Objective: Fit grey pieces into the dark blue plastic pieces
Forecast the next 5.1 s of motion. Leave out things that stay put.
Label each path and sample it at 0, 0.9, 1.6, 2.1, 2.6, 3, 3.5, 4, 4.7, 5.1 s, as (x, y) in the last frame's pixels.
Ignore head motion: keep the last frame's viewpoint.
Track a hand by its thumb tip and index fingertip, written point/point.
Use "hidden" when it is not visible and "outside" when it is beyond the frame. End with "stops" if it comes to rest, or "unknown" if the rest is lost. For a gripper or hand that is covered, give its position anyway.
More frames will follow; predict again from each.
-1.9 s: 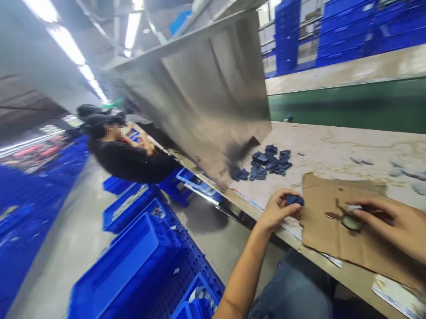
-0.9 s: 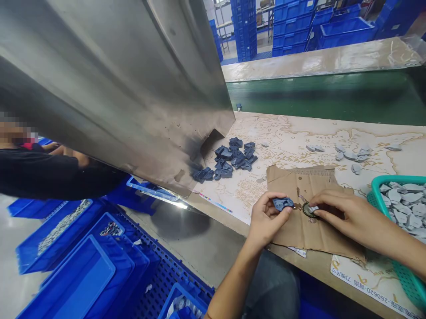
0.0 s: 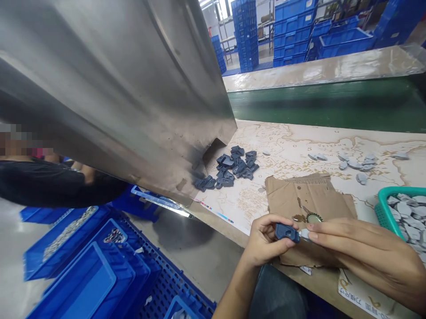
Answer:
dark blue plastic piece: (287, 233) (281, 233) (329, 137) (347, 123) stops
small grey piece: (304, 234) (292, 234) (338, 135) (357, 125) stops
dark blue plastic piece: hidden hidden hidden hidden (256, 168) (264, 195) (263, 200) stops
small grey piece: hidden hidden hidden hidden hidden outside (329, 214) (314, 216) stops
left hand: (297, 242)/(291, 226) (300, 249)/(297, 233) (256, 172)/(251, 157) (253, 171)/(259, 163) (255, 172)/(257, 163) (271, 203)/(263, 185) (275, 207)/(262, 195) (269, 210)/(260, 199) (267, 204)/(257, 196) (273, 205)/(260, 196)
right hand: (334, 243)/(307, 236) (335, 253)/(307, 238) (339, 140)/(339, 141) (368, 125)/(371, 125) outside/(414, 239) outside/(403, 231) (326, 212)/(325, 210) (329, 220)/(305, 216) (323, 220)/(302, 213) (322, 218)/(304, 213)

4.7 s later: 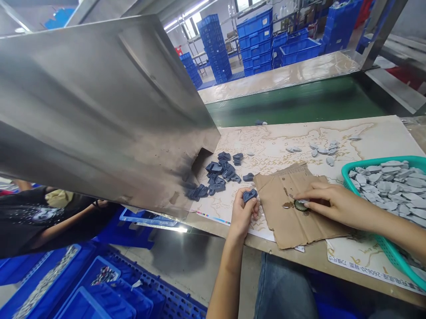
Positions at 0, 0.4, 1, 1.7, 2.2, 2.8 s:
dark blue plastic piece: (250, 195) (252, 195) (257, 200) (284, 215) (203, 284) hidden
small grey piece: (302, 201) (301, 200) (301, 202) (303, 211) (309, 196) (302, 192)
left hand: (257, 198)/(248, 193) (262, 197)/(251, 193) (268, 203)/(256, 197) (301, 219)/(283, 212) (210, 281)/(203, 284) (186, 296)/(184, 288)
right hand: (305, 200)/(289, 199) (304, 198)/(291, 199) (305, 200)/(298, 206) (311, 209)/(300, 212) (314, 195)/(304, 195) (300, 196)/(298, 192)

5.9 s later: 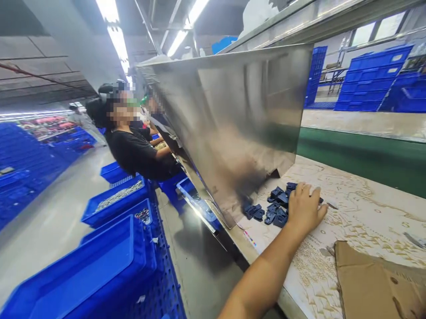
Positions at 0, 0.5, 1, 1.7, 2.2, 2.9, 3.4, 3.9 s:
dark blue plastic piece: hidden (323, 205) (373, 262) (386, 275) (390, 275) (417, 301) (425, 309) (424, 311)
left hand: (330, 205)/(328, 193) (328, 210)/(335, 207) (380, 243)/(385, 261) (384, 277)/(376, 266) (401, 279)/(382, 263) outside/(410, 293) outside/(417, 303) outside/(421, 307)

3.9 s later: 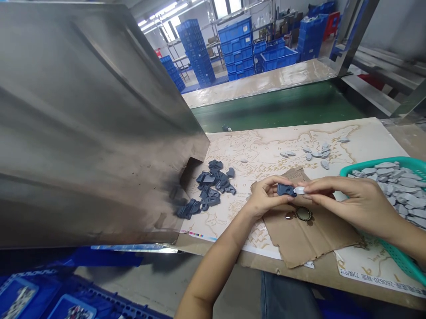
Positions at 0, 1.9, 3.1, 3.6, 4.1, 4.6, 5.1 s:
dark blue plastic piece: (286, 190) (289, 122) hidden hidden hidden hidden hidden
small grey piece: (300, 190) (296, 124) hidden hidden hidden hidden hidden
dark blue plastic piece: hidden (275, 173) (279, 181) (277, 179) (283, 184) (287, 188) (289, 190)
small grey piece: hidden hidden (346, 204) (321, 200) (305, 214) (305, 188) (300, 189)
left hand: (297, 200)/(290, 187) (277, 177)/(274, 165) (288, 190)/(280, 182) (286, 187)/(277, 180) (293, 195)/(286, 183) (295, 196)/(298, 185) (297, 199)/(301, 188)
right hand: (308, 188)/(301, 193) (398, 218)/(386, 210) (349, 201)/(329, 198) (319, 199)/(316, 197) (304, 213)/(298, 216) (315, 189)/(301, 185) (309, 192)/(296, 190)

